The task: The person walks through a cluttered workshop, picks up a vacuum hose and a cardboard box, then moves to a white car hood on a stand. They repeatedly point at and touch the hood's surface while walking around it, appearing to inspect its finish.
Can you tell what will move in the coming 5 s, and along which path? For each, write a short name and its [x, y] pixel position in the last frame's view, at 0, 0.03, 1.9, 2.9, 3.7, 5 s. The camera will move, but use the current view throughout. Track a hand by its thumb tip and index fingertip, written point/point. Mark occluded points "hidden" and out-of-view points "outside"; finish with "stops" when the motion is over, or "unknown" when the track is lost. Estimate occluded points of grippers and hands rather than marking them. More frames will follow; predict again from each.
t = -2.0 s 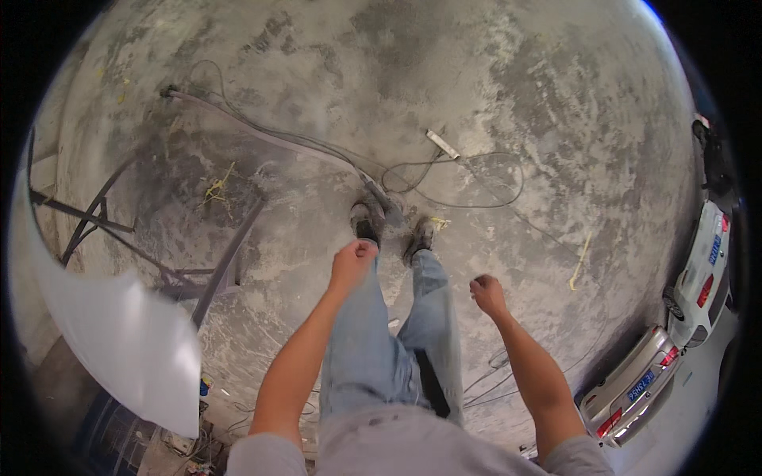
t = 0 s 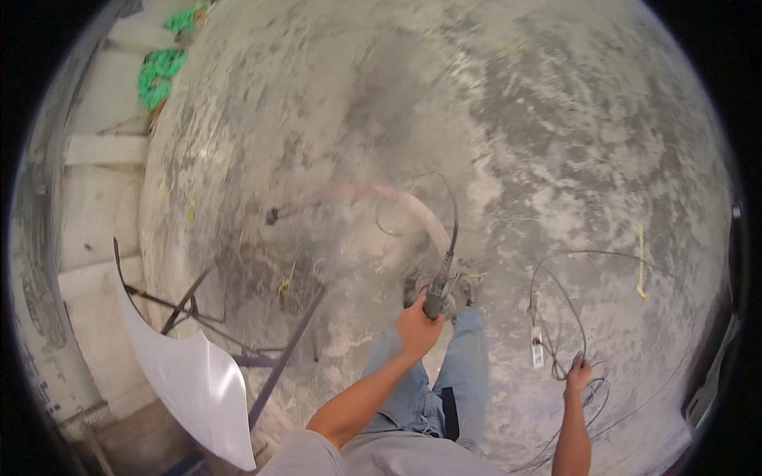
orbital sander with dust hose: [436, 295] [439, 301] hidden hidden hidden outside
white power strip: [537, 349] [543, 360] outside outside outside outside
long gray extension cable: [581, 363] [579, 375] outside outside outside outside
right hand: [583, 355]/[579, 364] [582, 366]/[577, 374] outside outside outside outside

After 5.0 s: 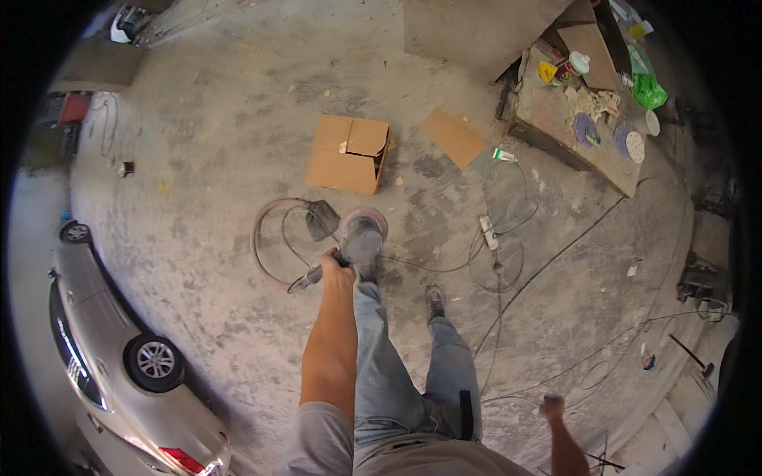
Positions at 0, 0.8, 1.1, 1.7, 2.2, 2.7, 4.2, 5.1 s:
orbital sander with dust hose: [360, 240] [327, 164] stops
left hand: [330, 248]/[334, 247] [310, 187]/[324, 183] [326, 198]/[349, 204] [345, 322]/[353, 327] [308, 440]/[276, 434] [290, 474]/[289, 455] outside [352, 474]/[349, 467]
right hand: [541, 406]/[544, 402] [491, 446]/[492, 445] [481, 448]/[479, 448] [504, 285]/[504, 276] [265, 461]/[275, 451] [281, 435]/[294, 426] [317, 475]/[316, 475] outside

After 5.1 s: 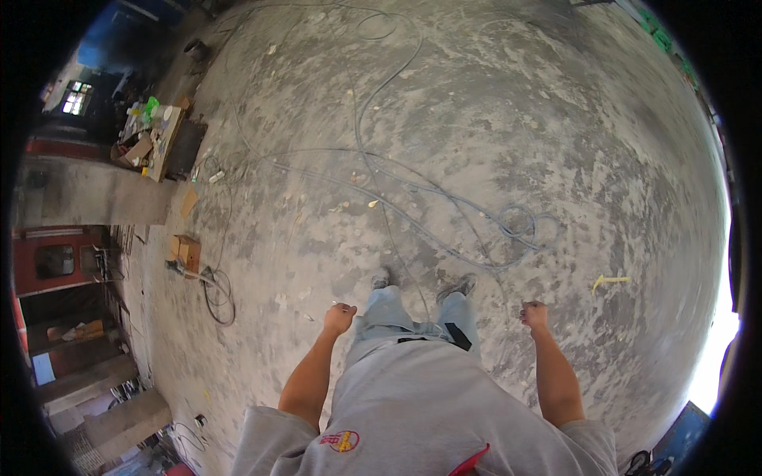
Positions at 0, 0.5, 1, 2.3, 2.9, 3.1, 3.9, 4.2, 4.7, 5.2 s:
long gray extension cable: [417, 176] [417, 176] [417, 176] [417, 176] [417, 176] [417, 176] [417, 176] [417, 176] [417, 176] [370, 156]
left hand: [356, 309]/[350, 311] [308, 282]/[307, 286] [321, 281]/[319, 285] [411, 240]/[403, 231] [380, 256]/[370, 250] [362, 253]/[352, 252] [301, 258]/[301, 264] [294, 282]/[297, 287] [281, 226]/[284, 231] [278, 237]/[280, 242]
right hand: [526, 305]/[525, 308] [448, 320]/[449, 324] [444, 324]/[449, 328] [470, 361]/[468, 366] [484, 346]/[482, 347] [494, 335]/[492, 336] [443, 218]/[447, 225] [396, 198]/[401, 201] [361, 157]/[366, 160] [357, 143]/[362, 145]

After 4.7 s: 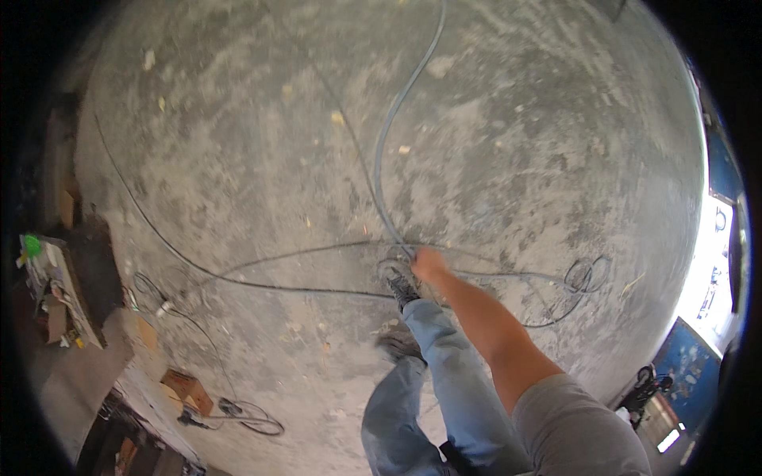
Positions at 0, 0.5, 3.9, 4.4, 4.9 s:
long gray extension cable: [379, 208] [368, 204] outside outside outside
right hand: [412, 264]/[418, 263] [372, 208]/[381, 207] outside [393, 475]/[400, 467] outside

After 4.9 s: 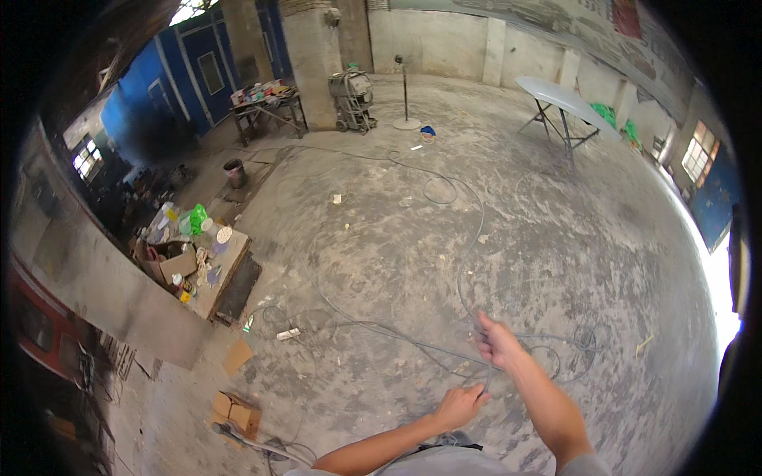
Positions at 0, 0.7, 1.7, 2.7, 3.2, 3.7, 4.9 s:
long gray extension cable: [486, 363] [502, 398] [486, 386] [426, 192] [413, 167] [411, 178] [382, 118]
left hand: [487, 398]/[478, 394] [460, 426]/[452, 421] [408, 419]/[399, 415] [326, 342]/[322, 348] [323, 285]/[320, 289] [322, 182]/[318, 187] [332, 135]/[330, 139]
right hand: [483, 313]/[473, 328] outside [536, 406]/[537, 410] [418, 163]/[422, 168] [405, 157]/[409, 162] [423, 193]/[424, 196] [384, 124]/[387, 125]

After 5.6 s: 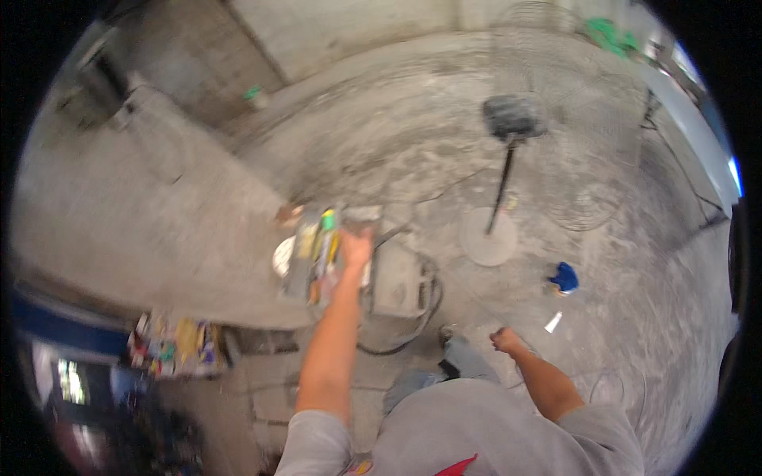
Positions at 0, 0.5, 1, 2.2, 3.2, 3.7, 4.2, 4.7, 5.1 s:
long gray extension cable: [411, 256] [405, 249] [238, 148] [265, 264] [304, 284] [303, 189] [424, 472] [392, 358] [396, 393]
left hand: [368, 233]/[343, 230] [345, 205]/[355, 214] [267, 226]/[285, 209] [165, 167]/[189, 140] [180, 111]/[211, 96] [362, 329]/[370, 313] [390, 330]/[394, 326] [286, 279]/[313, 288] [216, 276]/[242, 283]
right hand: [487, 338]/[492, 344] [451, 304]/[477, 283] [246, 186]/[274, 190] [393, 361]/[400, 361] [410, 390]/[416, 390] [328, 234]/[350, 254] [296, 234]/[320, 231] [394, 413]/[401, 411] [421, 416]/[440, 422]

